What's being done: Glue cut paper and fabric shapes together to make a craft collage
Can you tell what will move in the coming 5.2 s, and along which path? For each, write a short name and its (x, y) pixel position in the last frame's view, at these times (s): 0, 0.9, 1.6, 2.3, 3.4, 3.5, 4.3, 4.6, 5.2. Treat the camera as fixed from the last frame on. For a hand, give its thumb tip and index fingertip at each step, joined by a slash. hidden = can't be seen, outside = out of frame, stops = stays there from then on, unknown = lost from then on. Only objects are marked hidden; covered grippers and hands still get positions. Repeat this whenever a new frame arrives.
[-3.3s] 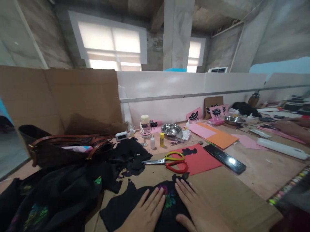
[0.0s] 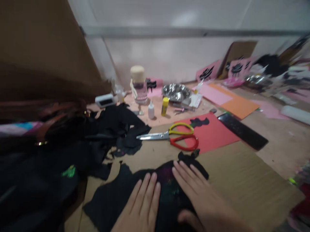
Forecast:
small dark fabric scrap: (195, 153) (195, 153) (195, 153) (194, 160) (205, 151) stops
left hand: (148, 209)/(160, 186) outside/(167, 193) outside/(161, 192) (169, 227)/(161, 190) outside/(157, 192) outside/(154, 187) (167, 229)/(170, 185) (161, 210)/(156, 170) outside/(185, 223)
right hand: (177, 210)/(178, 173) (180, 206)/(172, 173) (167, 231)/(159, 185) (192, 172)/(191, 169) outside/(159, 190) outside/(157, 188) (182, 199)/(178, 166) (182, 198)/(179, 165) (182, 195)/(179, 165)

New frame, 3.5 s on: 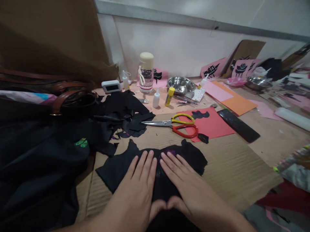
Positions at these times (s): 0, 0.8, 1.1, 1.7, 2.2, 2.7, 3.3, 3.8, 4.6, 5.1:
black fabric piece with flower print: (161, 180) (161, 180) (161, 180) (161, 180) (161, 180) (177, 175) (168, 164) (162, 129) (168, 97) (151, 75)
wavy pink paper cutout: hidden hidden hidden hidden hidden (195, 199) (199, 178) (178, 121) (147, 69) (104, 50)
left hand: (168, 198)/(156, 162) (165, 193)/(170, 161) (161, 180)/(158, 149) (176, 215)/(180, 190) (181, 209)/(176, 205) (188, 168)/(174, 170) (171, 144)/(165, 114) (157, 100)/(145, 122) (195, 68)/(179, 74) (156, 50)/(147, 59)
right hand: (162, 206)/(159, 161) (179, 173)/(178, 148) (179, 172)/(179, 147) (179, 171)/(178, 148) (187, 171)/(185, 148) (202, 167)/(187, 155) (192, 128)/(186, 120) (188, 86)/(177, 90) (197, 81)/(180, 88) (181, 129)/(172, 125)

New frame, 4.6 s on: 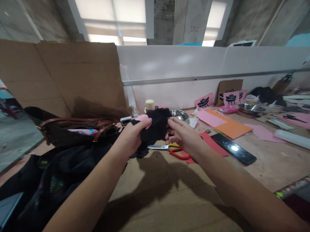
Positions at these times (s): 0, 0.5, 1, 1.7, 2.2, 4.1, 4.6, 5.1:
black fabric piece with flower print: (154, 129) (143, 120) (139, 119) (141, 117) (142, 126) (128, 122) (126, 123) (131, 125)
wavy pink paper cutout: (142, 119) (127, 117) (124, 116) (129, 119) (134, 117) (124, 122) (122, 126) (127, 127)
scissors with red and yellow handles: (169, 148) (168, 146) (167, 135) (164, 106) (168, 107) hidden hidden hidden
left hand: (156, 120)/(155, 120) (142, 117)/(141, 116) (142, 114)/(141, 116) (143, 116)/(146, 116) (142, 114)/(146, 116) (136, 119)/(136, 121) (136, 121)/(136, 125) (140, 123)/(140, 126)
right hand: (165, 121)/(162, 123) (175, 151)/(168, 148) unknown

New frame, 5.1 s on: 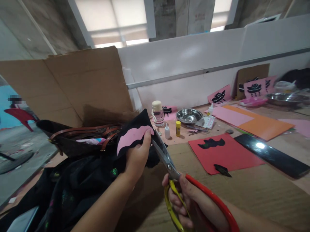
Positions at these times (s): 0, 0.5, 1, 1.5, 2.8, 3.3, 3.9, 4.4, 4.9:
black fabric piece with flower print: (137, 133) (142, 135) (142, 136) (143, 137) (142, 131) (162, 170) (188, 221) outside (203, 221)
wavy pink paper cutout: (133, 136) (137, 139) (137, 138) (139, 140) (138, 133) (153, 164) (175, 209) (176, 210) (180, 189)
scissors with red and yellow handles: hidden (176, 173) (175, 173) (175, 172) (177, 172) (178, 167) (182, 157) stops

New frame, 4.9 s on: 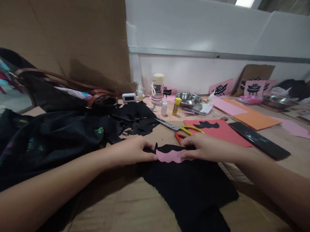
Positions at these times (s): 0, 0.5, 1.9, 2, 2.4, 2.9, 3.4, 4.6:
black fabric piece with flower print: (189, 184) (190, 182) (187, 174) (188, 173) (187, 180) (173, 183) (175, 181) (175, 181)
wavy pink paper cutout: (170, 156) (176, 155) (172, 143) (173, 143) (166, 143) (169, 148) (160, 157) (160, 157)
left hand: (160, 158)/(153, 161) (162, 150)/(155, 157) (160, 151)/(163, 144) (163, 158)/(165, 146) (162, 164)/(161, 144) (163, 183)/(155, 162) (160, 184)/(154, 162) (167, 195)/(161, 166)
right hand: (178, 154)/(187, 157) (186, 153)/(192, 155) (182, 132)/(178, 129) (178, 145)/(171, 129) (172, 189)/(166, 144) (167, 210)/(152, 156) (167, 182)/(165, 143) (172, 149)/(165, 136)

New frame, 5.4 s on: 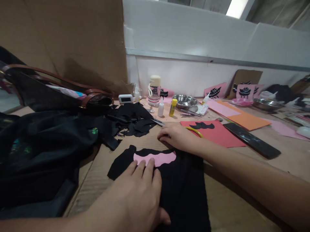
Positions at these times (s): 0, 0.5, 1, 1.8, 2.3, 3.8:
black fabric piece with flower print: (172, 184) (172, 184) (172, 184) (172, 184) (173, 187) (169, 195)
wavy pink paper cutout: (155, 159) (155, 159) (155, 159) (155, 159) (162, 159) (166, 163)
left hand: (166, 209)/(157, 181) (172, 217)/(160, 174) (171, 215)/(163, 174) (171, 214)/(157, 165) (123, 199)/(155, 158) (158, 198)/(159, 154)
right hand: (162, 137)/(159, 141) (171, 140)/(173, 145) (163, 140)/(160, 143) (178, 138)/(178, 140) (180, 126)/(175, 127) (166, 119)/(160, 113)

